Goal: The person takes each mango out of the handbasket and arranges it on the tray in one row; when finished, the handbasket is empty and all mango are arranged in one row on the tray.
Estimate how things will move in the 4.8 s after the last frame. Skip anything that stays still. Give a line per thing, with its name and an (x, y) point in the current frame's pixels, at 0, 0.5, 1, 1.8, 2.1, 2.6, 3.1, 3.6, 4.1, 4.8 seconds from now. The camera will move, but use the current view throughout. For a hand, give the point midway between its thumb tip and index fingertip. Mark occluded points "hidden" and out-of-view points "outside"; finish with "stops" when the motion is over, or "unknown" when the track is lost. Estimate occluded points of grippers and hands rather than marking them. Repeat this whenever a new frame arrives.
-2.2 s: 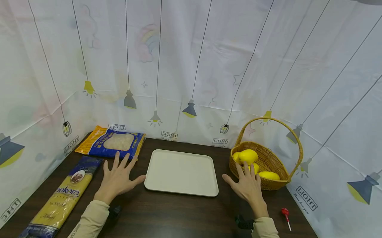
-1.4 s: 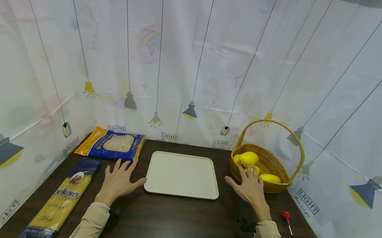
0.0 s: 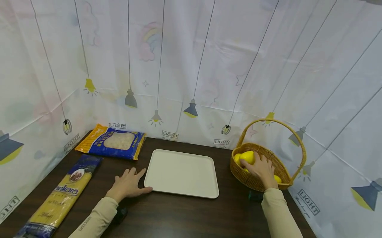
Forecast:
yellow mango: (249, 157) (249, 157) (242, 153) (195, 158) (180, 161) (163, 162) (157, 161) stops
right hand: (252, 154) (251, 154) (246, 150) (200, 155) (186, 158) (169, 160) (163, 160) (160, 160) (164, 160) (195, 163)

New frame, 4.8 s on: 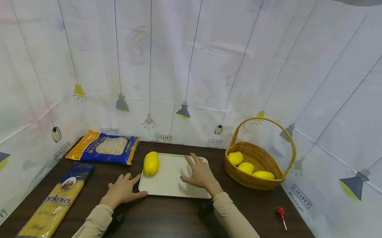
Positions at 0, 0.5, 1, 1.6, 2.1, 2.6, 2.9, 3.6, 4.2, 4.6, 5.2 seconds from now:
yellow mango: (246, 169) (246, 169) (246, 169) (246, 169) (246, 169) (246, 167) (245, 167) (247, 165) (249, 162) (250, 158) (244, 153)
right hand: (190, 164) (221, 158) (246, 159) (253, 160) (252, 160) (250, 161) (250, 162) (250, 161) (254, 156) (254, 152) (248, 147)

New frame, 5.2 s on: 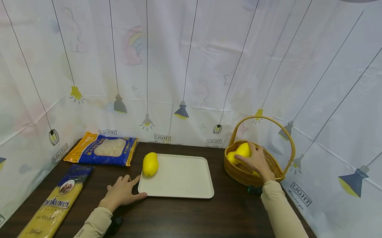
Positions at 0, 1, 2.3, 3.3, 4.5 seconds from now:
yellow mango: (243, 152) (215, 151) (176, 163) (167, 165) (165, 165)
right hand: (247, 147) (219, 146) (180, 158) (173, 160) (171, 160)

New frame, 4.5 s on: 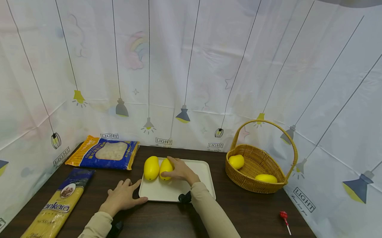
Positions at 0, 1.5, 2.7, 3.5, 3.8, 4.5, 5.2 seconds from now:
yellow mango: (266, 179) (266, 179) (266, 179) (266, 179) (266, 179) (266, 179) (259, 173)
right hand: (172, 163) (197, 156) (235, 153) (260, 159) (263, 162) (262, 163) (258, 164)

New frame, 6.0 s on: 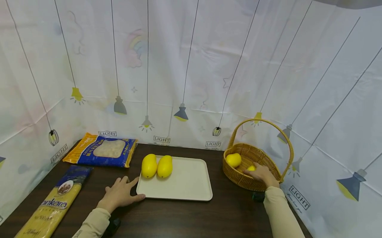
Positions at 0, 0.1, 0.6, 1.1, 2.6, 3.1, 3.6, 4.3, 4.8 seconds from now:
yellow mango: (253, 170) (253, 170) (253, 167) (252, 161) (202, 158) (188, 164) (181, 167) stops
right hand: (253, 164) (253, 165) (255, 163) (255, 156) (207, 153) (192, 159) (186, 162) stops

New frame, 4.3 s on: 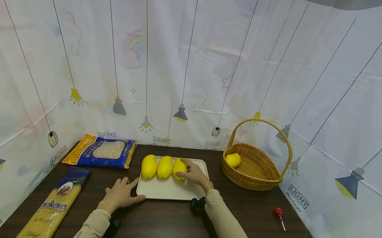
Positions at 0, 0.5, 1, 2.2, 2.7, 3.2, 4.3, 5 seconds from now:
right hand: (185, 164) (187, 163) (187, 163) (218, 147) (234, 149) (237, 152) (236, 155) (238, 156)

